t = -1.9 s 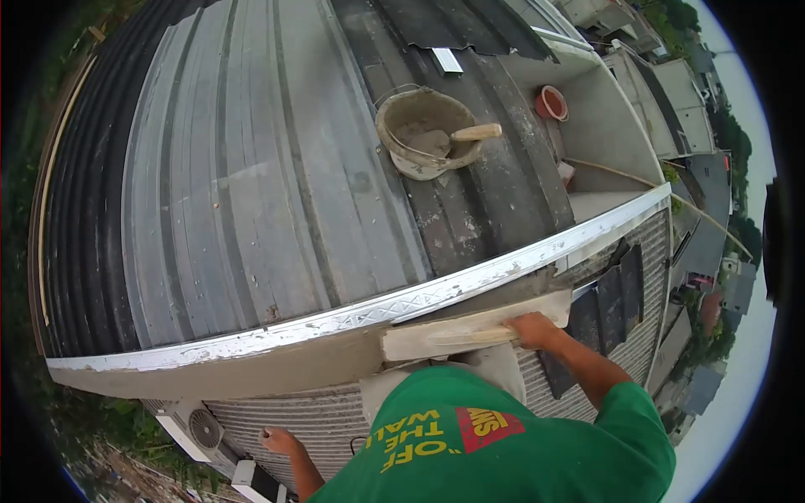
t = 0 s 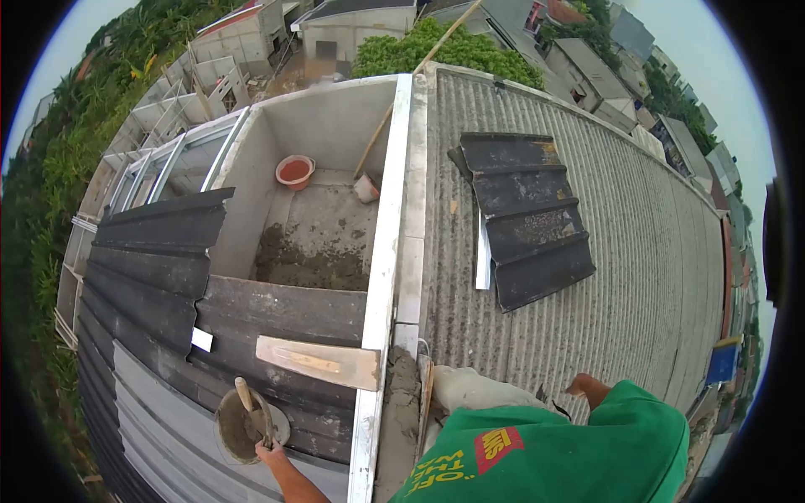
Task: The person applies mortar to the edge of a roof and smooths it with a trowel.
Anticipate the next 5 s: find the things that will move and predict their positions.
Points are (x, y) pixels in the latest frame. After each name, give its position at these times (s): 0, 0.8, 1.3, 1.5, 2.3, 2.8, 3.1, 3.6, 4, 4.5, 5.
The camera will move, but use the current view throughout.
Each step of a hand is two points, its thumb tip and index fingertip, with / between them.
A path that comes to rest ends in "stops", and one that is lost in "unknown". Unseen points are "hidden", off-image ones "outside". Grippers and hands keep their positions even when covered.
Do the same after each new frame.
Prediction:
mortar-stained bucket: (249, 425) (285, 362) (355, 270) (358, 277) (311, 392) (351, 442) (379, 470) (401, 471) (406, 473) (435, 478) (462, 450)
pointed steel trowel with wooden handle: (252, 410) (303, 339) (365, 228) (353, 250) (297, 330) (356, 387) (365, 411) (369, 421) (347, 386) (453, 430) (449, 430)
left hand: (270, 440)/(267, 438) (301, 396)/(290, 399) (380, 300)/(364, 317) (376, 305)/(359, 322) (347, 398)/(269, 421) (397, 477)/outside (425, 485)/outside (444, 480)/outside (477, 475)/outside (509, 496)/outside (508, 474)/(499, 476)
right hand: (559, 390)/(572, 389) (412, 218)/(419, 221) (391, 212)/(394, 210) (371, 234)/(390, 230) (332, 302)/(326, 311) (377, 338)/(360, 372) (376, 358)/(350, 397) (413, 359)/(366, 401) (365, 349)/(334, 365) (463, 372)/(457, 395) (452, 394)/(451, 404)

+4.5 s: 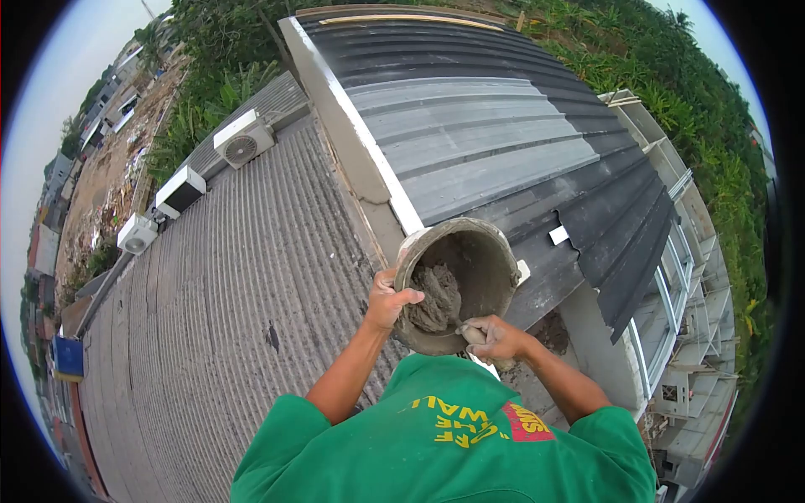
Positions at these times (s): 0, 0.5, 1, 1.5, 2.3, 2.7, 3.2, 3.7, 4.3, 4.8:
mortar-stained bucket: (455, 285) (393, 290) (350, 303) (404, 336) (474, 318) (462, 310) (478, 345) (436, 315) (443, 319) (456, 334)
pointed steel trowel with wooden handle: (455, 317) (424, 308) (396, 237) (457, 334) (489, 319) (473, 312) (488, 360) (457, 320) (469, 325) (478, 353)
left hand: (422, 294)/(425, 265) (358, 290)/(361, 285) (325, 312)/(325, 309) (380, 338)/(379, 331) (454, 320)/(445, 296) (453, 322)/(446, 302) (460, 370)/(462, 344) (399, 325)/(396, 309) (442, 327)/(436, 309) (444, 372)/(448, 355)
right hand: (473, 351)/(462, 337) (445, 334)/(435, 326) (402, 259)/(406, 253) (483, 363)/(478, 355) (512, 348)/(502, 327) (482, 345)/(481, 338) (499, 374)/(497, 375) (481, 349)/(468, 334) (488, 348)/(480, 327) (490, 371)/(488, 367)

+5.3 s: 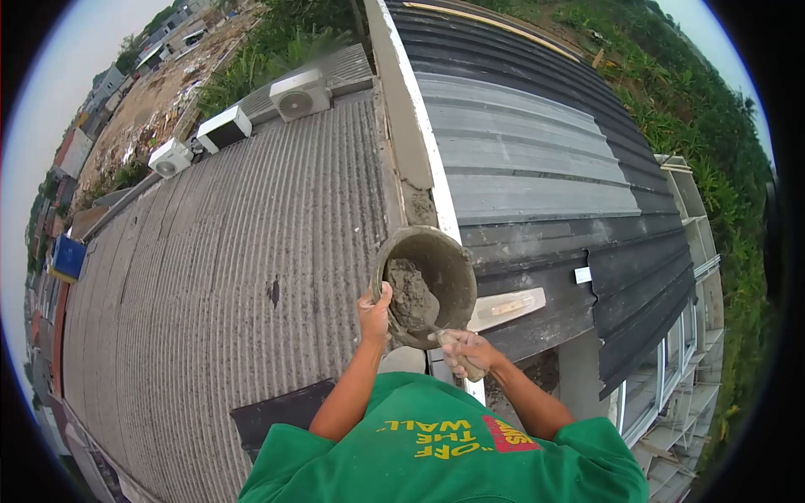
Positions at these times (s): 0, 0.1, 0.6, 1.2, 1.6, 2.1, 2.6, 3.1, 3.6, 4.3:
mortar-stained bucket: (424, 287) (407, 290) (350, 310) (439, 264) (529, 282) (554, 285) (571, 296) (554, 338) (552, 376) hidden
pointed steel trowel with wooden handle: (426, 322) (425, 310) (418, 210) (478, 294) (526, 303) (522, 326) (554, 314) (524, 363) (567, 447) (482, 306)
left hand: (384, 286)/(388, 283) (367, 286)/(370, 283) (318, 315)/(321, 311) (403, 254)/(405, 253) (498, 257)/(501, 240) (541, 279)/(544, 253) (552, 302)/(561, 274) (512, 319)/(526, 302) (556, 343)/(556, 343) (412, 370)/(398, 353)
right hand: (448, 348)/(433, 339) (445, 336)/(431, 329) (416, 226)/(423, 220) (502, 338)/(496, 316) (534, 352)/(529, 321) (532, 357)/(535, 324) (541, 357)/(543, 344) (515, 400)/(511, 381) (539, 483)/(542, 461) (476, 337)/(476, 327)

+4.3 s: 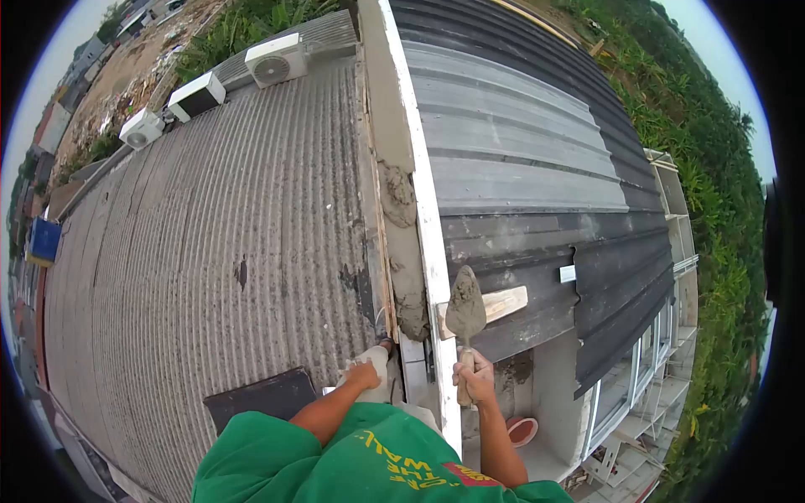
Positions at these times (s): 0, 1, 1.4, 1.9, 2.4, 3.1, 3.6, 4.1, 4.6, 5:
pointed steel trowel with wooden handle: (465, 327) (415, 207) (426, 250) (404, 182) (396, 180) (398, 179) (408, 159) (419, 215) (420, 229) (417, 170)
left hand: (384, 380)/(369, 359) (389, 362)/(366, 356) stops
right hand: (456, 363)/(457, 351) (418, 207)/(426, 223) (430, 259)/(439, 267) (409, 188)/(421, 190) (400, 183)/(402, 198) (402, 183)/(412, 194) (415, 153)/(429, 164) (428, 209)/(446, 217) (426, 231)/(419, 246) (426, 166)/(434, 179)

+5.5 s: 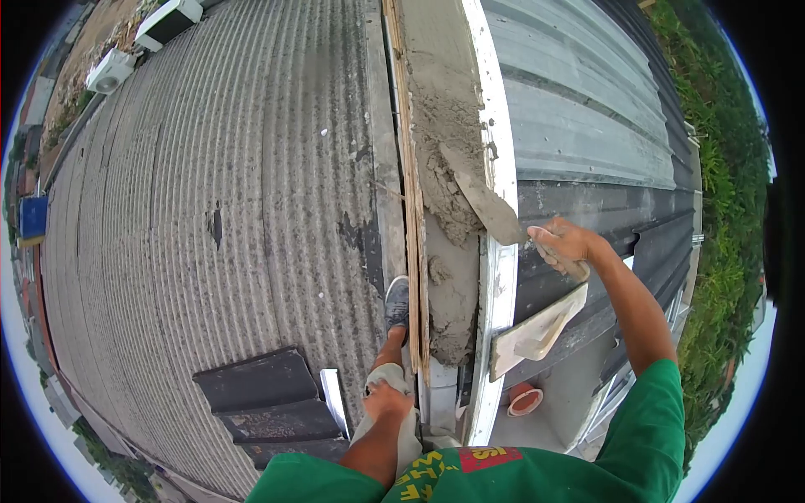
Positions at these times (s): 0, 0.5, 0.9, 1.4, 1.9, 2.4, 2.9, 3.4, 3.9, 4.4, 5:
pointed steel trowel with wooden handle: (507, 224) (457, 103) (473, 150) (514, 242) (484, 115) (480, 229) (517, 152) (496, 215) (486, 177) (486, 345) (503, 301)
right hand: (532, 228)/(551, 253) (479, 110)/(504, 116) (495, 143)/(529, 155) (539, 252)/(557, 252) (509, 118)/(535, 126) (509, 235)/(526, 240) (531, 156)/(552, 185) (525, 224)/(545, 229) (511, 179)/(539, 195) (500, 358)/(488, 379) (516, 309)/(518, 334)

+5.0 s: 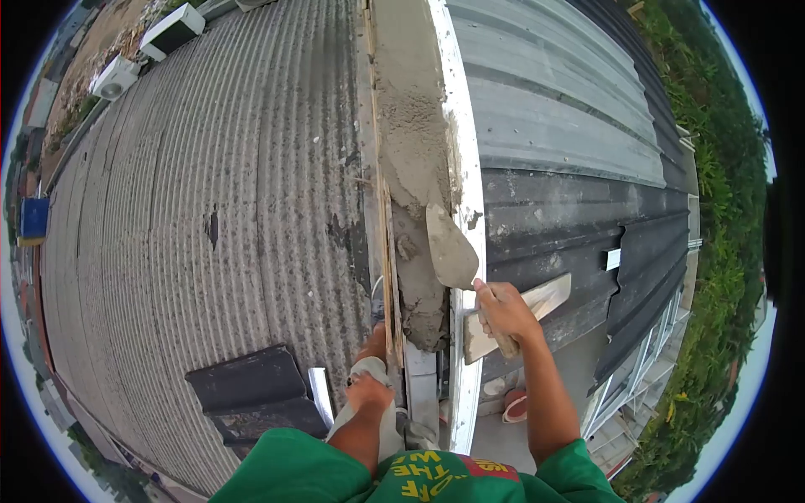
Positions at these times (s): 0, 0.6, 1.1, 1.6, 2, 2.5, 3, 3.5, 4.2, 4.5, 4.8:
long wooden plastering float: (523, 314) (523, 314) (523, 314) (523, 314) (523, 314) (523, 314) (521, 307) (433, 138) (422, 150) (437, 289) (432, 188)
pointed steel trowel with wooden handle: (464, 268) (408, 141) (435, 162) (458, 251) (449, 297) (413, 360) (305, 371) (264, 407) (283, 418) (274, 432) (270, 431)
left hand: (392, 388)/(361, 373) (388, 386)/(359, 374) (389, 387)/(360, 376) (389, 386)/(358, 373) (383, 373)/(365, 362) (431, 375)/(423, 358) (310, 402)/(305, 395) (276, 432)/(273, 432) (290, 443)/(289, 446) (285, 454)/(279, 449) (282, 457)/(278, 451)
right hand: (476, 275)/(482, 302) (448, 140)/(453, 143) (461, 159)/(480, 182) (478, 263)/(495, 268) (455, 313)/(451, 331) (512, 348)/(512, 348) (537, 326)/(529, 332) (430, 144)/(442, 151) (427, 161)/(446, 163) (446, 335)/(459, 330) (439, 226)/(452, 228)

